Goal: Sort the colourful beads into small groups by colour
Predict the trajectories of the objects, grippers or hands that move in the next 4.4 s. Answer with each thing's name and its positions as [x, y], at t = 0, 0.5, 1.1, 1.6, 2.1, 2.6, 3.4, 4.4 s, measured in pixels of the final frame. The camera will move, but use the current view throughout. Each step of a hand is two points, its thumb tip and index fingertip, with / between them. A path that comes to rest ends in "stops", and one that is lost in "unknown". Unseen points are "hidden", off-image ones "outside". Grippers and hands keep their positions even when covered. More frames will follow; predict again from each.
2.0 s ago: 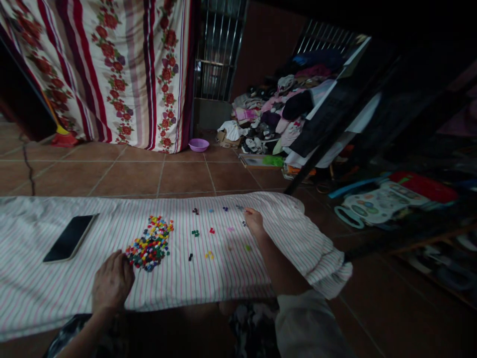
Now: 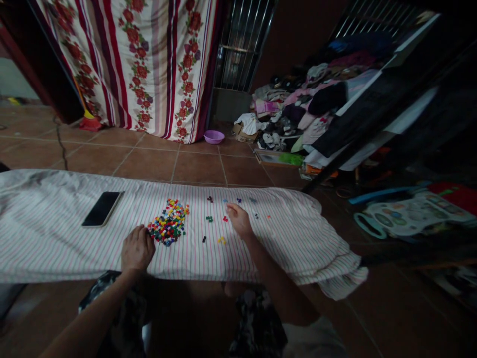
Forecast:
right hand: [229, 211]/[224, 205] [189, 235]/[182, 229] [186, 225]/[180, 221] [185, 225]/[180, 221] [184, 224]/[181, 220] [184, 226]/[179, 220] [183, 226]/[181, 223] [185, 222]/[183, 221]

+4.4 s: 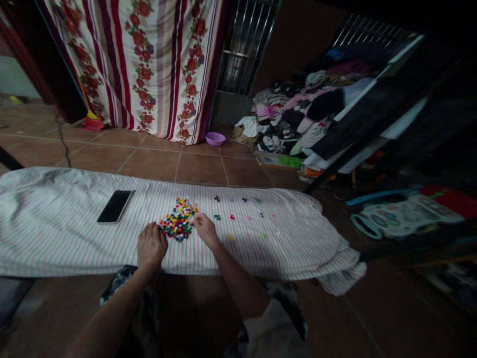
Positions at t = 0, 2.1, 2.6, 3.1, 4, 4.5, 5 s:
white bead: [195, 220] [267, 239] [281, 237] hidden hidden hidden hidden
left hand: [162, 232]/[161, 226] [162, 233]/[160, 228] [156, 235]/[153, 230] stops
right hand: [195, 220]/[193, 219] [268, 238]/[266, 236] [272, 242]/[268, 239] [248, 215]/[247, 212] [236, 204]/[231, 201] [237, 205]/[232, 201] [217, 206]/[211, 204]

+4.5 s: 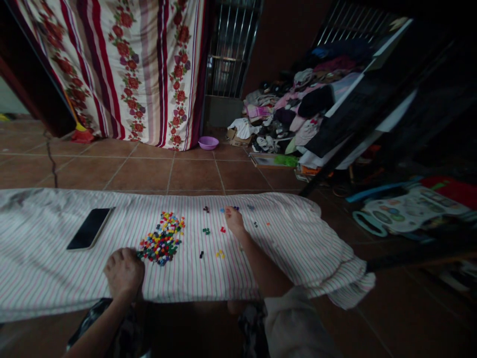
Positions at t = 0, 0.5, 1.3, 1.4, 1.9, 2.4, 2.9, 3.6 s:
yellow bead: hidden hidden hidden hidden [173, 227] [175, 233] [212, 243] [222, 252]
right hand: [228, 215]/[223, 210] [205, 218]/[198, 216] [177, 230]/[173, 230] [176, 231]/[172, 229] [176, 230]/[172, 229] [177, 237]/[172, 235] [214, 247]/[209, 242] [228, 258]/[221, 249]

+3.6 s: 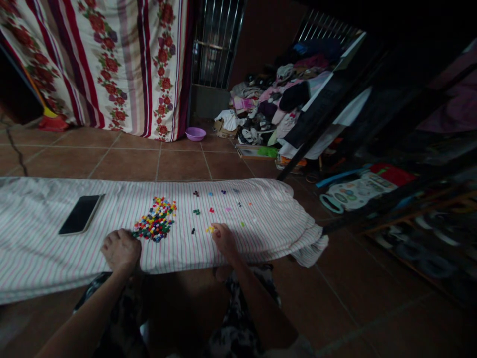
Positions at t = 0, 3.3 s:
left hand: [130, 236]/[125, 235] outside

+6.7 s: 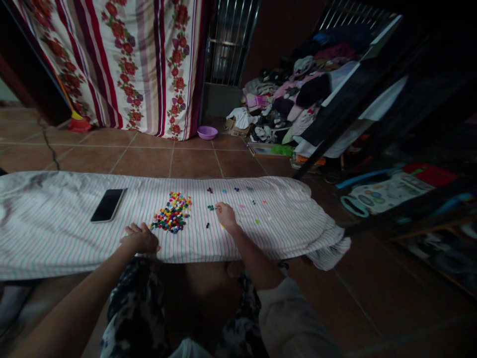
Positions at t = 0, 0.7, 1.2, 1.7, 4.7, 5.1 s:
green bead: hidden hidden hidden [183, 219] [212, 207] [212, 207]
right hand: [220, 210]/[215, 207] [215, 210]/[210, 206] [214, 209]/[209, 204] [187, 223]/[181, 222] [216, 209]/[211, 206] [216, 209]/[210, 206]

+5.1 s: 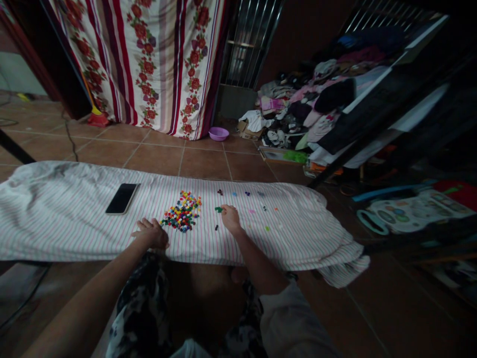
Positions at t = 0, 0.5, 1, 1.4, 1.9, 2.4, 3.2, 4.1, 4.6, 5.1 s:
green bead: hidden hidden hidden hidden [197, 215] [205, 212] [221, 210] stops
left hand: [168, 245]/[152, 221] [169, 245]/[152, 221] [168, 245]/[152, 221] [167, 244]/[152, 221] [166, 242]/[152, 221] [167, 235]/[156, 224] [170, 232]/[159, 221] [170, 232]/[159, 221] unknown
right hand: [225, 212]/[219, 208] [221, 212]/[214, 208] [201, 220]/[195, 215] [201, 220]/[196, 215] [201, 219]/[197, 217] [206, 217]/[202, 214] [224, 214]/[220, 212] [223, 218]/[215, 215] [220, 215]/[213, 212] [197, 227]/[193, 223]

